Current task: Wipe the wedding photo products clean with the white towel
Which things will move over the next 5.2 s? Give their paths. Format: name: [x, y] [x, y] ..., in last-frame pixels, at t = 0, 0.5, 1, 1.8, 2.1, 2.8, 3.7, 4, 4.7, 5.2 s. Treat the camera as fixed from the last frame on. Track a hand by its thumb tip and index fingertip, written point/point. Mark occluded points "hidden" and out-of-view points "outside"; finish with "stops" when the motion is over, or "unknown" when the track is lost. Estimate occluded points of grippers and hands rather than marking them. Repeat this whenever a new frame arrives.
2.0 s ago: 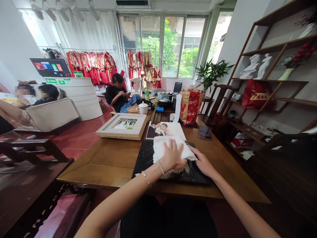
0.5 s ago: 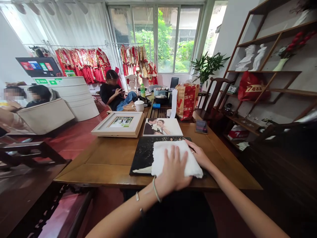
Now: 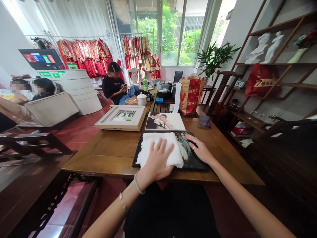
folded white towel: [159, 150] [155, 132] [159, 153] [157, 145] [153, 137] [155, 146] [148, 137] [146, 126] [159, 134] [166, 126]
left hand: [173, 166]/[174, 146] [165, 140]/[168, 128] [166, 174]/[176, 149] [169, 164]/[176, 142] [164, 148]/[169, 133] [166, 163]/[173, 140] [159, 151]/[165, 133] [157, 134]/[160, 123] [171, 148]/[174, 131] [177, 137]/[179, 125]
right hand: [189, 143]/[184, 137] [196, 138]/[190, 132] [193, 139]/[188, 133] [193, 136]/[188, 130] [191, 136]/[186, 130] [188, 138]/[186, 129] [190, 135]/[186, 129] stops

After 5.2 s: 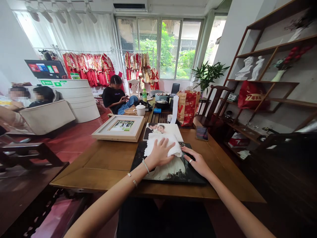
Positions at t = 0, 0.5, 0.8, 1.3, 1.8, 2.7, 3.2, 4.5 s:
folded white towel: [163, 145] [177, 165] [172, 148] [183, 178] [173, 153] [168, 150] [171, 168] [168, 153]
left hand: [174, 156]/[175, 144] [193, 188]/[193, 163] [185, 160]/[184, 145] [204, 204]/[198, 172] [189, 163]/[181, 146] [179, 162]/[180, 148] [186, 190]/[186, 166] [181, 165]/[180, 150]
right hand: [184, 155]/[180, 149] [191, 155]/[185, 147] [192, 156]/[185, 148] [191, 155]/[186, 149] [188, 155]/[184, 149] [186, 157]/[182, 151] [186, 156]/[181, 150] [186, 159]/[182, 150]

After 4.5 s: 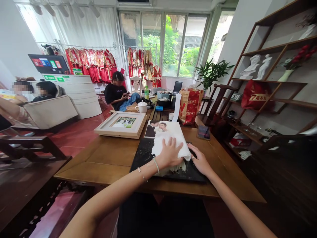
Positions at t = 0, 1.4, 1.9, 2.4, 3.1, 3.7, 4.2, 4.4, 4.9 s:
folded white towel: [170, 146] [165, 151] [161, 161] [159, 142] [155, 158] [149, 150] [148, 147] [150, 142] [152, 163]
left hand: [183, 158]/[183, 143] [174, 164]/[179, 148] [170, 184]/[178, 159] [168, 153]/[172, 141] [164, 177]/[171, 157] [157, 162]/[163, 148] [156, 156]/[162, 144] [158, 148]/[161, 139] [159, 183]/[168, 160]

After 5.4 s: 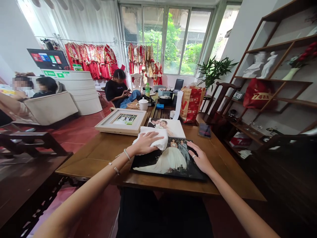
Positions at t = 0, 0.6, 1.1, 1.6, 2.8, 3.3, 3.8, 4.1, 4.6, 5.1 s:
folded white towel: [152, 139] [152, 155] [156, 147] [163, 146] [176, 153] [177, 157] [172, 147] [170, 155] [169, 142] [174, 152]
left hand: [158, 147]/[164, 138] [159, 172]/[169, 158] [166, 160]/[171, 147] [174, 158]/[176, 146] [192, 170]/[190, 151] [195, 174]/[191, 154] [184, 160]/[186, 146] [181, 176]/[187, 159] [179, 153]/[182, 143] [184, 168]/[190, 154]
right hand: [189, 150]/[186, 144] [189, 150]/[185, 144] [189, 149]/[185, 143] [190, 151]/[186, 144] [192, 147]/[189, 140] [190, 148]/[188, 140] [189, 152]/[188, 141] [189, 151]/[187, 141] [188, 152]/[188, 140] [191, 152]/[191, 140]

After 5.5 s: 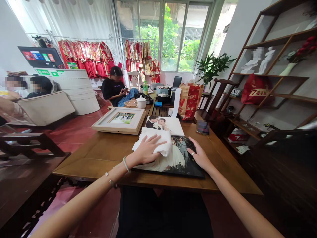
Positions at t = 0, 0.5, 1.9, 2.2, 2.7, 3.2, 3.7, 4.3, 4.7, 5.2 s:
folded white towel: [154, 141] [147, 140] [142, 163] [146, 143] [143, 139] [144, 144] [142, 136] [148, 140] [150, 140] [157, 144]
left hand: [160, 153]/[167, 143] [153, 151]/[159, 141] [149, 187]/[159, 163] [153, 159]/[159, 143] [148, 149]/[155, 141] [150, 163]/[156, 143] [145, 146]/[154, 138] [154, 151]/[161, 140] [155, 151]/[162, 139] [167, 157]/[171, 143]
right hand: [188, 148]/[188, 137] [184, 149]/[180, 140] [185, 149]/[181, 141] [184, 148]/[180, 141] [182, 148]/[179, 141] [182, 147]/[179, 140] [179, 148]/[177, 140] [184, 148]/[181, 140] stops

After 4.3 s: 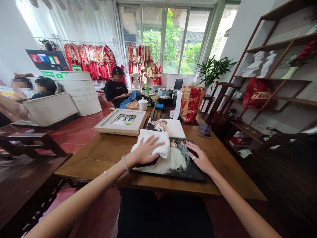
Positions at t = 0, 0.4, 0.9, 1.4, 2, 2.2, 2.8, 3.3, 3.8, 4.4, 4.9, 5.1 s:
folded white towel: [152, 143] [154, 143] [161, 147] [168, 164] [172, 145] [174, 155] [175, 151] [174, 147] [171, 156] [173, 164] [166, 140] [167, 149]
left hand: [158, 154]/[165, 144] [159, 155]/[166, 143] [170, 161]/[175, 147] [180, 189]/[184, 163] [185, 157]/[184, 143] [190, 175]/[188, 154] [192, 164]/[187, 148] [186, 164]/[189, 149] [184, 176]/[188, 156] [185, 189]/[191, 163] [176, 152]/[179, 140] [177, 167]/[182, 149]
right hand: [188, 151]/[184, 144] [189, 151]/[185, 144] [189, 153]/[185, 145] [188, 151]/[184, 144] [190, 154]/[185, 146] [190, 151]/[185, 145] [189, 151]/[186, 142] [190, 153]/[190, 140] [191, 150]/[187, 145] stops

